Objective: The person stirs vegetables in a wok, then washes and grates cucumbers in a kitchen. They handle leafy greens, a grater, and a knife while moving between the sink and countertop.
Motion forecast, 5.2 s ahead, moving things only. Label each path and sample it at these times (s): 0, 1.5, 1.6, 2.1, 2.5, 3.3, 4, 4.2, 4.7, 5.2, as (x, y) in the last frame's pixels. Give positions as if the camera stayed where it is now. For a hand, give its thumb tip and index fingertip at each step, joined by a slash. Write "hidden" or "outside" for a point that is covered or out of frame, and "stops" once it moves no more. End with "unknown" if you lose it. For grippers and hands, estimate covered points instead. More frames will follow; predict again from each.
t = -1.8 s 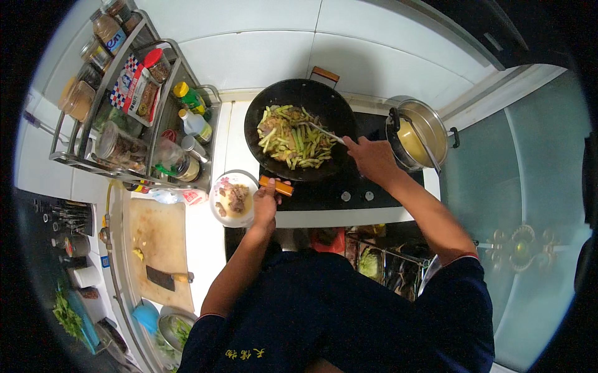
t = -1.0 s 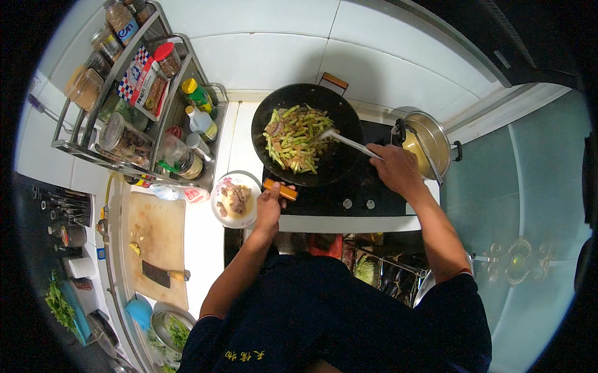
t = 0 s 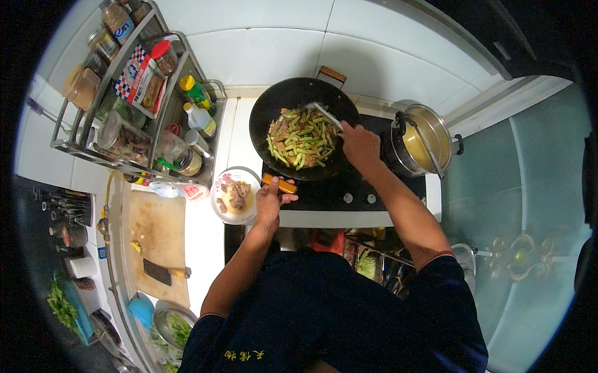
metal spatula: (328, 116) (329, 133) (356, 134) (345, 158) (332, 138) (334, 150) (323, 127) (336, 129) (316, 130) (340, 118)
right hand: (343, 137)/(342, 124) (358, 149)/(357, 148) (385, 144)/(380, 137) (378, 161)/(378, 157) (360, 151)/(363, 158) (362, 159)/(365, 165) (344, 133)/(353, 147) (362, 136)/(370, 145) (342, 151)/(337, 137) (364, 146)/(365, 134)

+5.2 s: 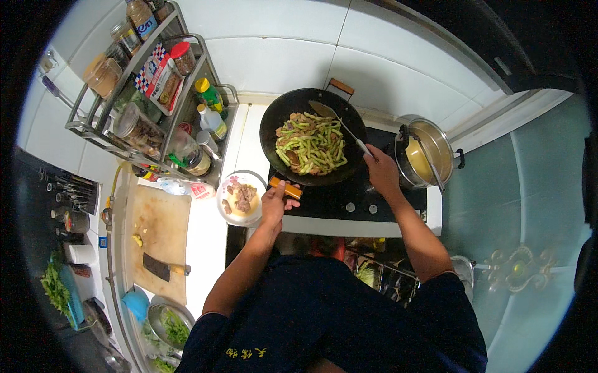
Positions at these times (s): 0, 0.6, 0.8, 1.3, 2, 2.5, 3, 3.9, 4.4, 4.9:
metal spatula: (345, 128) (347, 160) (314, 166) (284, 213) (291, 211) stops
small steel pot lid: hidden hidden hidden hidden (450, 303) (451, 307) (452, 311) (434, 361) (432, 345) hidden
left hand: (283, 179)/(292, 188) (272, 234)/(273, 232) (255, 251)/(257, 252) (238, 281)/(238, 279) (268, 268)/(269, 265) (245, 298)/(248, 293) (245, 299)/(247, 301) (298, 297)/(298, 296) (282, 301)/(282, 300) (286, 306)/(289, 305)
right hand: (366, 156)/(368, 145) (359, 192)/(356, 195) (339, 209)/(342, 203) (311, 227)/(313, 220) (362, 272)/(370, 263) (323, 287)/(325, 278) (464, 296)/(475, 294) (441, 359)/(449, 358) (441, 346)/(448, 345) (404, 312)/(410, 305)

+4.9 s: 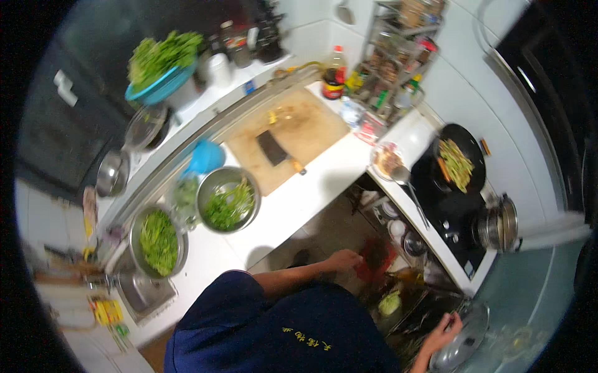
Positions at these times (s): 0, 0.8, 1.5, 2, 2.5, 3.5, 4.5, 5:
blue plastic water scoop: (205, 158) (205, 158) (233, 135) (180, 261) (134, 285) (121, 286) (125, 287) (221, 289)
left hand: (362, 261)/(358, 264) (218, 289)/(223, 286) (196, 279)/(201, 277) (186, 290)/(197, 289) (158, 308)/(162, 303) (118, 280)/(121, 279) (118, 281)/(116, 280) (192, 305)/(196, 305)
right hand: (449, 316)/(455, 314) (248, 182)/(257, 179) (257, 132)/(267, 134) (195, 240)/(199, 231) (151, 298)/(155, 301) (132, 293)/(138, 298) (137, 300)/(142, 304) (246, 318)/(243, 304)

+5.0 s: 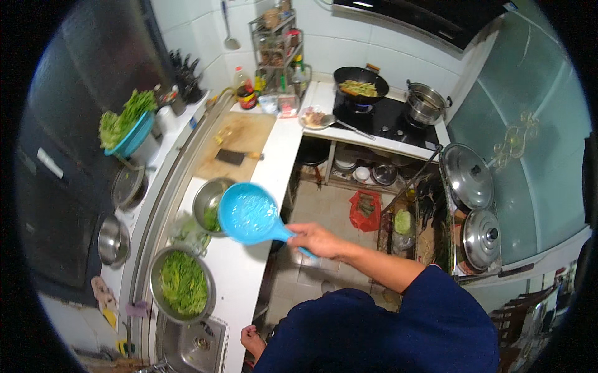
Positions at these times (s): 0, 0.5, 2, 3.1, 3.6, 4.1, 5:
blue plastic water scoop: (251, 214) (377, 90) (381, 58) (336, 59) (218, 155) (199, 168) (199, 168)
left hand: (250, 331)/(253, 328) (270, 246)/(276, 246) (288, 173)/(288, 176) (299, 182)/(300, 187) (279, 202)/(284, 208) (273, 207)/(273, 210) (333, 151)/(334, 151)
right hand: (288, 240)/(278, 235) (391, 111)/(389, 113) (389, 75)/(390, 72) (361, 75)/(359, 80) (242, 154)/(238, 152) (233, 149)/(232, 141) (472, 182)/(481, 187)

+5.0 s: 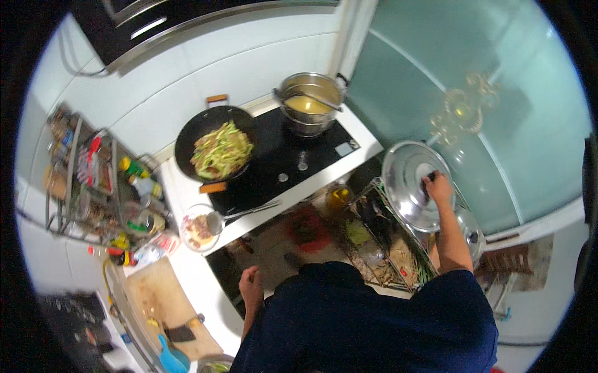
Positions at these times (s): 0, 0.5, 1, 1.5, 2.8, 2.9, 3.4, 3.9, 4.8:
large steel wok lid: (418, 186) (363, 127) (214, 136) (218, 142) (209, 139) stops
cleaver with wooden handle: (182, 331) (182, 331) (182, 331) (182, 331) (183, 324) (178, 316) (173, 311) stops
steel mixing bowl: (215, 365) (215, 365) (215, 365) (215, 365) (215, 365) (215, 365) (215, 365) (215, 365) (232, 370)
left hand: (257, 273)/(257, 269) (246, 302)/(248, 300) (241, 314)/(246, 313) (254, 315)/(257, 313) (241, 362)/(228, 366) (234, 369)/(229, 372) outside outside outside
right hand: (423, 179)/(434, 174) (382, 114)/(387, 113) (209, 125)/(220, 117) (213, 131)/(221, 121) (196, 309)/(189, 303) (186, 298)/(180, 294) (189, 306)/(180, 303) (221, 356)/(214, 355) (235, 353)/(241, 351)

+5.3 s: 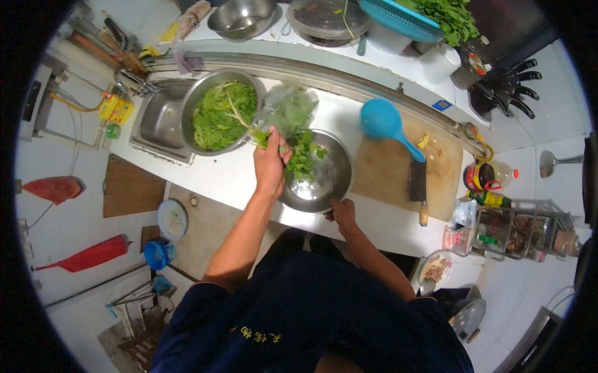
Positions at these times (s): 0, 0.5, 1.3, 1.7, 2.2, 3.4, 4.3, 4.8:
bunch of green herbs: (288, 147) (276, 164) (229, 113) (202, 127) hidden hidden hidden hidden
steel mixing bowl: (312, 172) (299, 179) (298, 186) (262, 172) (179, 132) (152, 112) (312, 180) (316, 172)
left hand: (272, 127)/(279, 140) (272, 140)/(279, 153) (238, 115)/(229, 106) (211, 163)/(213, 155) (162, 148)/(166, 144) (149, 158)/(150, 156) (181, 184)/(184, 183) (240, 233)/(241, 230)
right hand: (330, 200)/(330, 205) (325, 205)/(325, 213) (318, 227)/(312, 232) (297, 208)/(293, 216) (203, 156)/(208, 162) (171, 123)/(167, 101) (299, 205)/(293, 203) (295, 230)/(285, 230)

